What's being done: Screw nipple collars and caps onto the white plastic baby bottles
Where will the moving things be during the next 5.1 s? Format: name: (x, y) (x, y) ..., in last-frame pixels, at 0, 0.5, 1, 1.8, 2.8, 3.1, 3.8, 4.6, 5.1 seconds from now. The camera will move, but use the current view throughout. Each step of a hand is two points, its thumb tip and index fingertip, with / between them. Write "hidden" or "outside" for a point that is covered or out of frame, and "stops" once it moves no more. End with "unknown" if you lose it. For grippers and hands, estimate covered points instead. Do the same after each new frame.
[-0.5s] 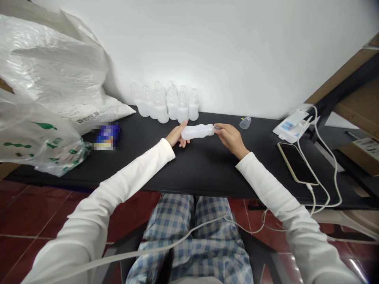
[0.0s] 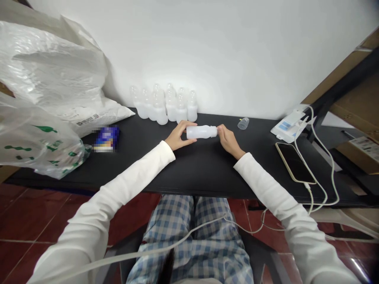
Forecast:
white plastic baby bottle: (200, 132) (197, 134) (200, 131) (185, 125) (191, 133) (192, 137) (197, 136) (194, 130) (173, 117)
translucent screw collar: (214, 132) (211, 136) (215, 131) (198, 125) (205, 137) (207, 141) (215, 137) (205, 138) (173, 106)
clear silicone nipple: (216, 133) (216, 136) (221, 132) (205, 124) (211, 138) (212, 143) (221, 138) (209, 141) (173, 100)
clear dome cap: (243, 123) (243, 123) (243, 123) (230, 121) (209, 138) (212, 143) (223, 138) (208, 140) (173, 100)
left hand: (197, 141)/(196, 126) (193, 127)/(193, 129) (198, 140)/(197, 128) (175, 114)/(176, 125) (183, 120)/(183, 130) (189, 121)/(187, 137) (200, 139)/(192, 129) (189, 133)/(192, 124) (178, 124)/(169, 121)
right hand: (218, 127)/(216, 134) (206, 139)/(208, 134) (212, 132)/(213, 132) (229, 121)/(234, 115) (205, 144)/(208, 136) (204, 144)/(210, 141) (220, 134)/(218, 137) (213, 134)/(212, 136) (208, 140)/(205, 140)

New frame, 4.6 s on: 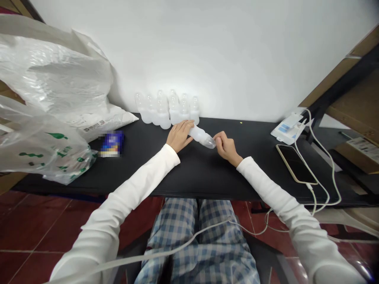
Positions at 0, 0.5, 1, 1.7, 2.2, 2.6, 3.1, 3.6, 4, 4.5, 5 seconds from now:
white plastic baby bottle: (197, 133) (176, 122) (177, 120) (177, 122) (177, 122) (176, 121) (173, 118) (211, 130) (215, 131) (214, 134) (203, 130)
translucent screw collar: (207, 141) (176, 111) (177, 111) (177, 113) (177, 113) (175, 112) (173, 109) (223, 126) (226, 131) (228, 134) (216, 131)
clear silicone nipple: (211, 144) (176, 105) (177, 105) (177, 107) (177, 107) (174, 106) (173, 103) (228, 125) (227, 127) (224, 130) (222, 133)
clear dome cap: (211, 144) (176, 105) (177, 105) (177, 107) (177, 107) (174, 106) (173, 103) (228, 125) (230, 131) (226, 132) (222, 133)
left hand: (191, 137)/(194, 128) (180, 128)/(171, 125) (182, 128)/(170, 124) (206, 135)/(206, 132) (206, 136)/(206, 133) (185, 124)/(180, 115) (178, 126)/(167, 119) (207, 137)/(210, 125) (207, 136)/(215, 128) (211, 137)/(209, 127) (193, 119)/(198, 129)
right hand: (216, 137)/(214, 140) (211, 143)/(208, 143) (210, 144)/(207, 144) (214, 139)/(212, 141) (213, 140)/(212, 141) (214, 140)/(212, 141) (214, 141)/(212, 141) (231, 122)/(222, 135) (233, 121)/(227, 132) (232, 122)/(230, 137) (216, 135)/(219, 132)

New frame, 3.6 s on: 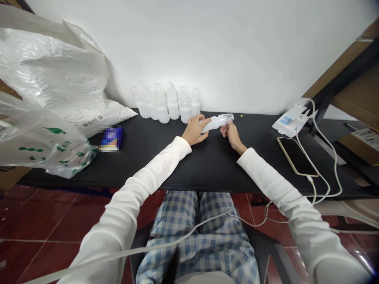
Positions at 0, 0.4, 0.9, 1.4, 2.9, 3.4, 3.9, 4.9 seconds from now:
white plastic baby bottle: (210, 124) (214, 124) (213, 127) (202, 124) (203, 117) (207, 115) (213, 110) (213, 110)
translucent screw collar: (222, 120) (226, 125) (227, 128) (215, 125) (230, 120) (230, 123) (229, 119) (222, 123)
clear silicone nipple: (228, 118) (226, 120) (224, 123) (221, 126) (236, 118) (236, 120) (235, 118) (229, 123)
clear dome cap: (228, 118) (229, 124) (225, 125) (221, 126) (236, 118) (236, 120) (236, 118) (229, 123)
left hand: (206, 131)/(209, 119) (206, 130)/(215, 122) (210, 131)/(208, 120) (192, 113)/(198, 123) (197, 114)/(196, 118) (210, 124)/(205, 117) (214, 118)/(208, 109) (220, 125)/(220, 123)
right hand: (231, 115)/(222, 128) (232, 114)/(227, 125) (232, 115)/(230, 130) (215, 129)/(219, 125) (231, 120)/(236, 114) (230, 120)/(235, 120) (229, 120)/(234, 117) (226, 118)/(229, 125)

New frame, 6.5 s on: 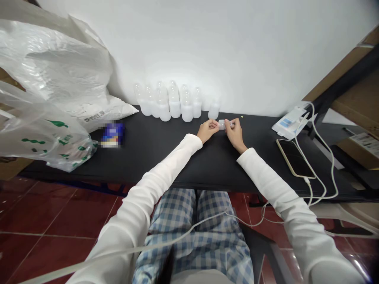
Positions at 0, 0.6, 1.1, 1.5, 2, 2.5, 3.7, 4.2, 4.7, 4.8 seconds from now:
translucent screw collar: (221, 125) (219, 123) (219, 122) (218, 122) (219, 122) (222, 123) (216, 124) (223, 123) (215, 124) (212, 125)
clear silicone nipple: (228, 125) (226, 123) (225, 122) (225, 122) (226, 122) (228, 123) (223, 125) (231, 123) (222, 125) (219, 125)
clear dome cap: (229, 125) (227, 123) (226, 122) (226, 123) (227, 122) hidden (224, 125) (232, 123) (224, 125) (220, 125)
left hand: (219, 128)/(218, 127) (217, 127)/(216, 124) (216, 126)/(215, 123) (215, 126)/(214, 123) (217, 127)/(215, 123) (219, 128)/(220, 125) (216, 125)/(215, 124) (224, 125)/(221, 125) (216, 118)/(213, 124) (214, 118)/(211, 124)

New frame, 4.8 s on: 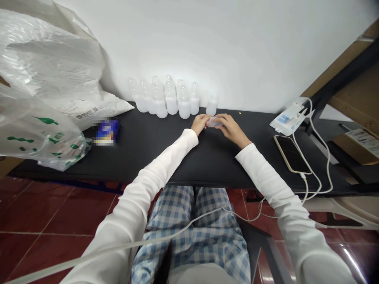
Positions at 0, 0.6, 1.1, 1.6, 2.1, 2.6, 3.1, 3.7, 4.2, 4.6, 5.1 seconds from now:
white plastic baby bottle: (211, 106) (211, 106) (213, 103) (226, 105) stops
translucent screw collar: (210, 121) (203, 118) (199, 116) (200, 116) (201, 115) (206, 117) (207, 120) (204, 122) (202, 122) (196, 118) (201, 118)
clear silicone nipple: (217, 121) (204, 118) (201, 115) (205, 113) (207, 115) (211, 117) (211, 121) (207, 122) (206, 121) (209, 117) (213, 120)
clear dome cap: (217, 121) (234, 121) stops
left hand: (212, 115)/(209, 120) (200, 112)/(201, 115) (194, 113)/(196, 114) (195, 112)/(198, 114) (200, 110)/(200, 114) (205, 109)/(203, 114) (205, 111)/(208, 118) (203, 113)/(205, 123) (202, 112)/(203, 123) (197, 109)/(197, 118) (207, 119)/(203, 114)
right hand: (217, 125)/(212, 121) (231, 124)/(239, 111) (211, 118)/(209, 108) (219, 113)/(219, 106) (232, 117)/(227, 112) (223, 113)/(221, 111) (206, 122)/(208, 120) (206, 123)/(205, 123) (206, 122)/(205, 125) (211, 120)/(207, 120) (215, 122)/(211, 114)

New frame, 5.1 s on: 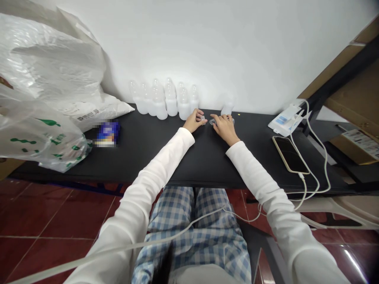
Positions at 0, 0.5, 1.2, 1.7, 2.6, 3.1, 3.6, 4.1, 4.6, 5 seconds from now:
white plastic baby bottle: (185, 110) (185, 110) (185, 108) (203, 115) (203, 121) (194, 118) (194, 118) (190, 111) (207, 104) (216, 105)
clear cap with nipple collar: (184, 95) (184, 95) (185, 95) (216, 119) (219, 122) (209, 119) (212, 119) (220, 114) (238, 111) (242, 110)
left hand: (207, 121)/(203, 116) (204, 125)/(198, 121) (190, 115)/(181, 106) (202, 118)/(204, 109) (194, 108)/(198, 117) (188, 101)/(189, 115) (187, 102)/(189, 115) (178, 98)/(183, 109) (214, 109)/(207, 101) (220, 113)/(214, 101)
right hand: (214, 123)/(211, 116) (221, 115)/(218, 111) (224, 114)/(223, 112) (214, 116)/(214, 114) (218, 116)/(217, 119) (211, 122)/(202, 120) (210, 120)/(210, 112) (218, 116)/(219, 109) (235, 110)/(240, 103) (240, 109)/(244, 104)

